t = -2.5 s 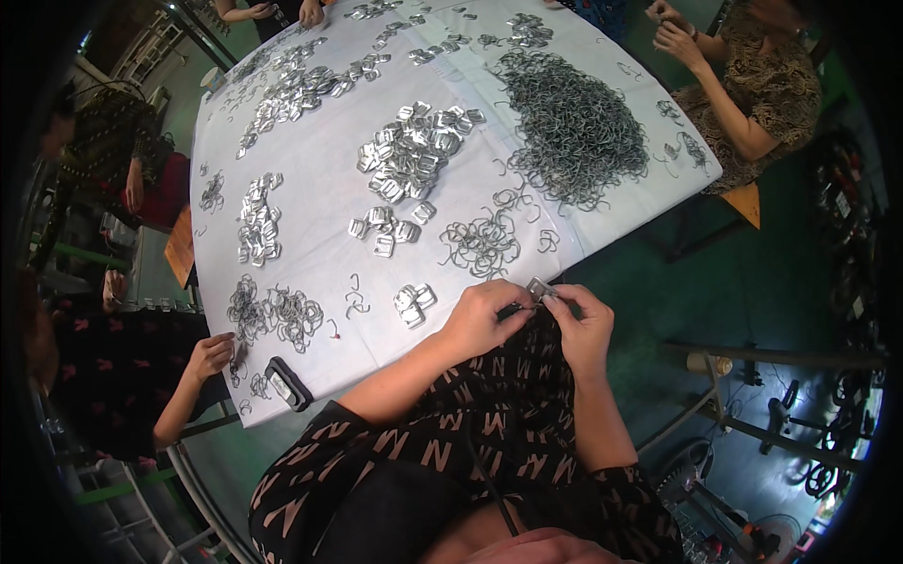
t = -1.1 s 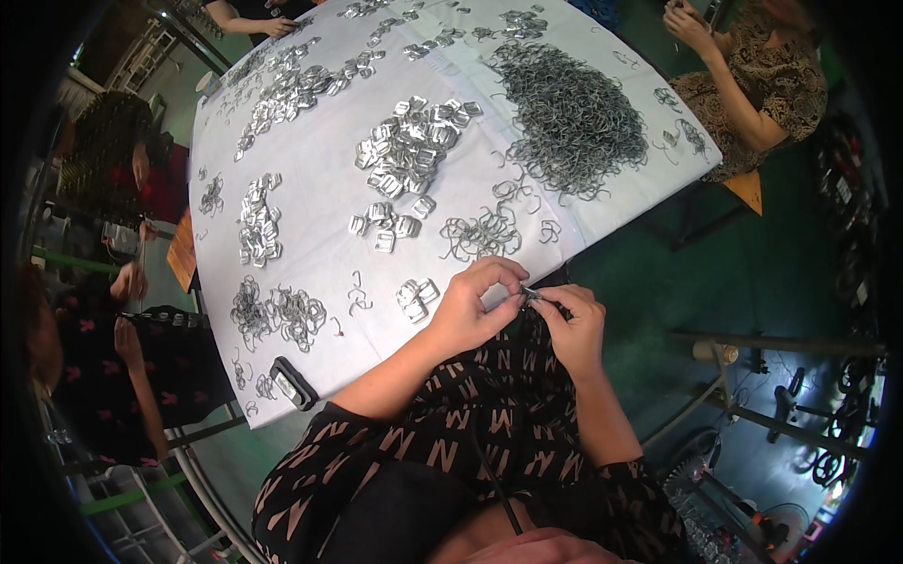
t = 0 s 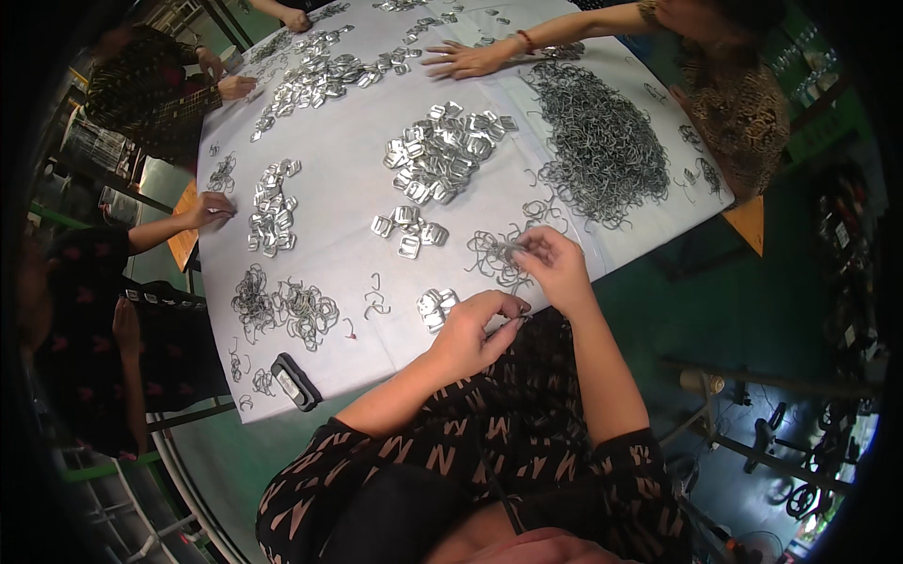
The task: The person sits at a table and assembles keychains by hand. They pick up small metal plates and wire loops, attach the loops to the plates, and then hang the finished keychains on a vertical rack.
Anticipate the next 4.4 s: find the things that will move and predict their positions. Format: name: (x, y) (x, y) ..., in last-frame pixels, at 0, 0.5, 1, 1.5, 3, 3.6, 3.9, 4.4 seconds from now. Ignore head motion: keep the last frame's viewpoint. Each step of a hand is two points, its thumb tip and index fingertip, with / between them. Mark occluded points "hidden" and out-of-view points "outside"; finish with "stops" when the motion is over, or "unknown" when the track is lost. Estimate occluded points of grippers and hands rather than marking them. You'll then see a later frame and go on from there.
chain of metal buckles and wire hooks: (521, 313) (535, 311) (568, 306) (575, 316) (556, 326) stops
left hand: (512, 324)/(511, 317) (532, 325)/(530, 315) (578, 229)/(584, 209) (550, 202)/(543, 190) (435, 167)/(444, 160) (461, 191)/(466, 185) (470, 206)/(461, 206) (471, 203)/(467, 204)
right hand: (513, 255)/(515, 246) (553, 308)/(554, 301) (581, 310)/(585, 303) (583, 321)/(586, 314) (572, 330)/(575, 323) stops

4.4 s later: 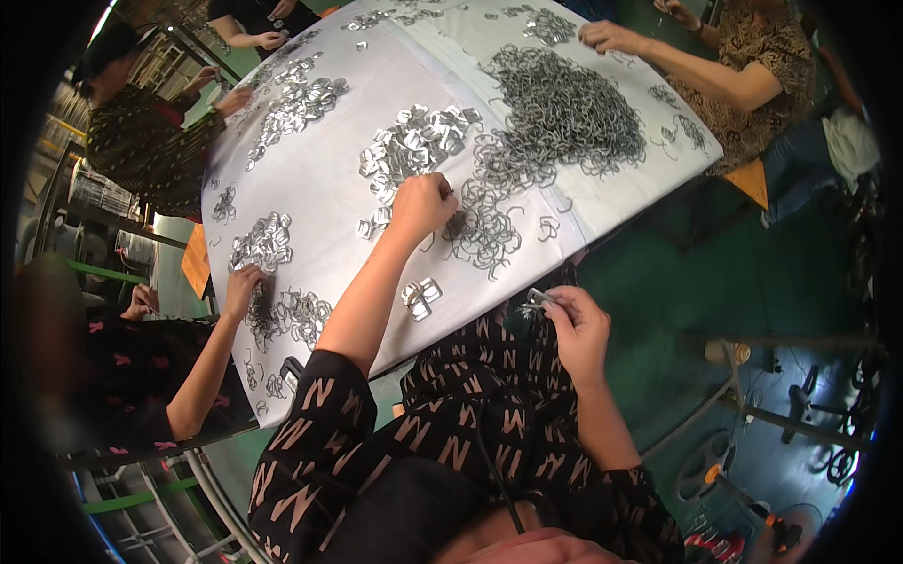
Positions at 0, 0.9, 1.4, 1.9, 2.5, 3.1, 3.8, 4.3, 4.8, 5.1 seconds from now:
chain of metal buckles and wire hooks: (535, 300) (542, 295) (520, 320) (500, 305) (516, 278) (539, 276) (567, 271) (562, 277) (568, 298) (607, 310)
left hand: (445, 197)/(443, 199) (534, 297)/(530, 288) (511, 325)/(508, 320) (490, 310)/(487, 304) (511, 302)/(509, 291) (520, 226)/(520, 220) (531, 195)/(524, 195) (560, 273)/(560, 265) (580, 282)/(583, 275) (566, 266)/(569, 244)
right hand: (549, 303)/(550, 294) (549, 299)/(560, 276) (444, 249)/(441, 228) (451, 238)/(454, 229) (529, 279)/(531, 270) (556, 277)/(559, 271) (583, 271)/(587, 266) (577, 274)/(582, 268) (578, 280)/(589, 273) (662, 279)/(666, 279)

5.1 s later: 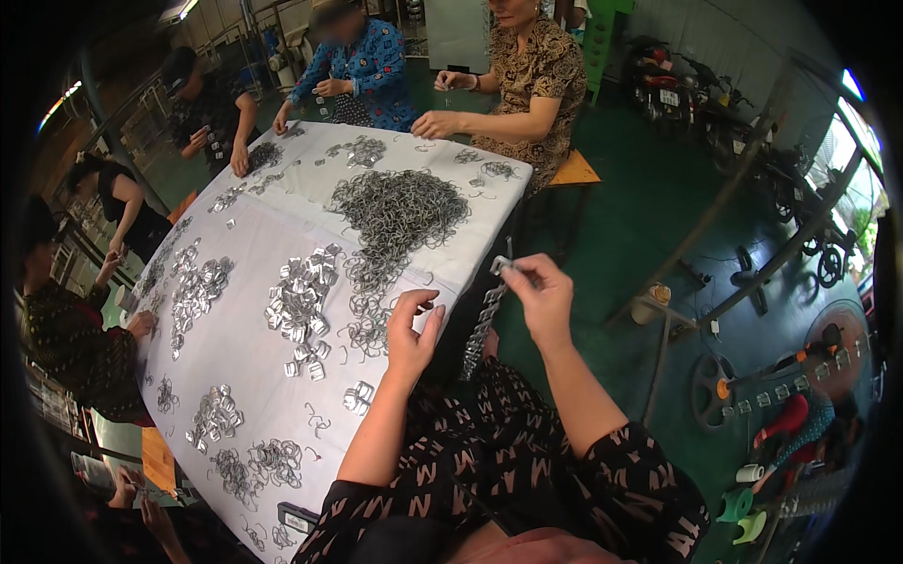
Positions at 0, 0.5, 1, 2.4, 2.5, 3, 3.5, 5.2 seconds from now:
chain of metal buckles and wire hooks: (484, 317) (633, 275) (752, 282) (814, 355) (814, 355) (810, 361) (824, 357) hidden
left hand: (442, 311)/(435, 295) (411, 327)/(413, 320) (401, 327)/(405, 323) (399, 328)/(400, 325) (398, 328)/(399, 326) (398, 328)/(399, 328) (399, 329)/(401, 327) (392, 329)/(396, 324)
right hand: (506, 271)/(509, 270) (696, 183)/(700, 180) (849, 177)/(849, 180) unknown

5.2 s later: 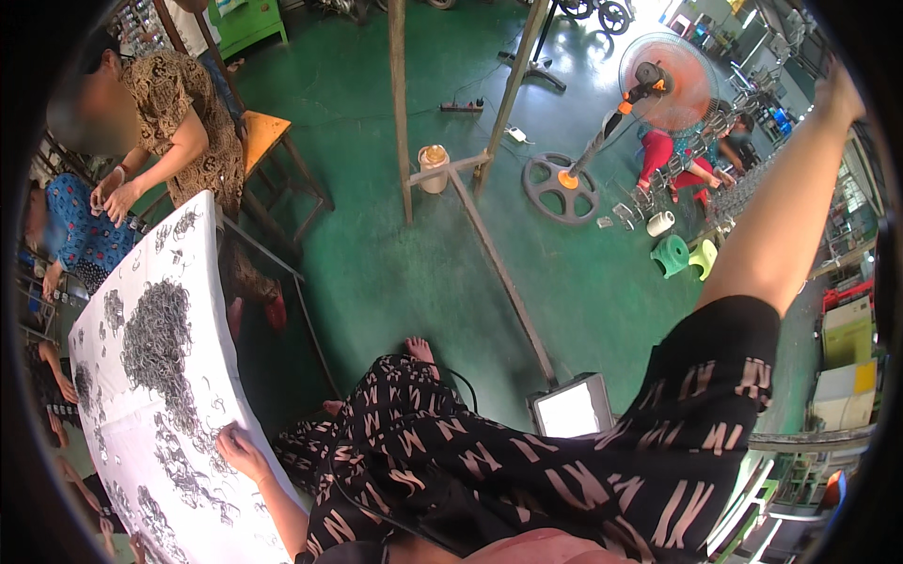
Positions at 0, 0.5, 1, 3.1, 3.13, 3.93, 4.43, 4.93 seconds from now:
chain of metal buckles and wire hooks: hidden hidden hidden hidden hidden (228, 448) (217, 439) (205, 436)
left hand: (231, 433)/(231, 425) (228, 433)/(227, 428) (227, 434)/(225, 428) (255, 483)/(248, 485) (255, 483)/(249, 486) (246, 458)/(240, 460) (220, 464)/(215, 461) (220, 469)/(220, 471)

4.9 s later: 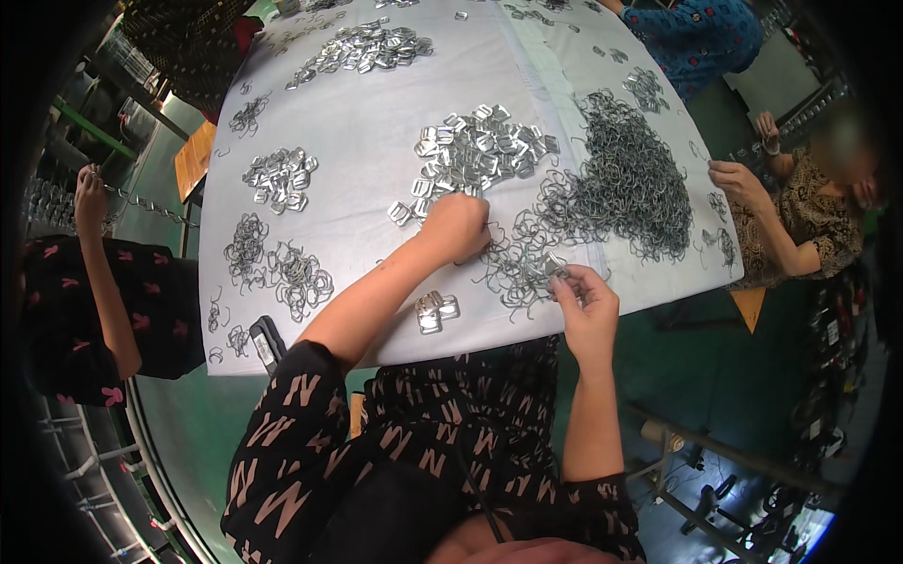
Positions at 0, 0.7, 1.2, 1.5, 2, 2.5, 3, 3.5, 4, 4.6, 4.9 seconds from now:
chain of metal buckles and wire hooks: (555, 269) (499, 253) (487, 255) (507, 222) (534, 201) (528, 204) (474, 216) (415, 201) (488, 215) (620, 201) (686, 238)
left hand: (479, 231)/(476, 228) (485, 254)/(483, 247) (467, 251)/(467, 245) (494, 234)/(492, 222) (463, 254)/(463, 251) (475, 236)/(475, 237) (458, 209)/(455, 203) (400, 200)/(398, 196) (473, 230)/(473, 222) (472, 222)/(449, 179) (510, 234)/(511, 212)
right hand: (553, 280)/(558, 271) (529, 237)/(530, 225) (521, 182)/(529, 179) (517, 222)/(519, 212) (545, 198)/(544, 194) (543, 208)/(540, 201) (492, 218)/(490, 211) (457, 225)/(460, 213) (502, 200)/(506, 199) (650, 196)/(654, 193) (712, 238)/(714, 235)

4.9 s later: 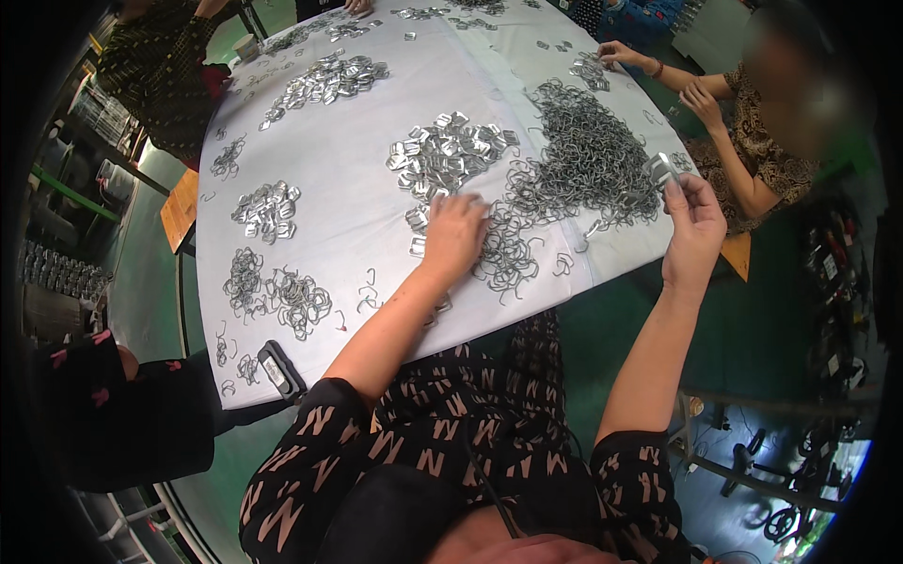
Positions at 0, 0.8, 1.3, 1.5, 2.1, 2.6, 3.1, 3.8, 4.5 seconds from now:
chain of metal buckles and wire hooks: (642, 186) (644, 203) (543, 205) (507, 193) (390, 189) (519, 230) (581, 225) (581, 333) (536, 344)
left hand: (485, 226)/(482, 206) (547, 243)/(544, 242) (533, 208)/(523, 198) (488, 197)/(479, 190) (376, 196)/(370, 183) (497, 240)/(497, 228) (565, 246)/(560, 234) (560, 324)/(565, 300) (564, 277)/(567, 237)
right hand: (665, 180)/(668, 177) (667, 200)/(670, 198) (550, 205)/(556, 203) (524, 192)/(524, 188) (428, 250)/(421, 243) (560, 195)/(553, 196) (586, 224)/(587, 211) (598, 335)/(605, 326) (546, 347)/(550, 340)

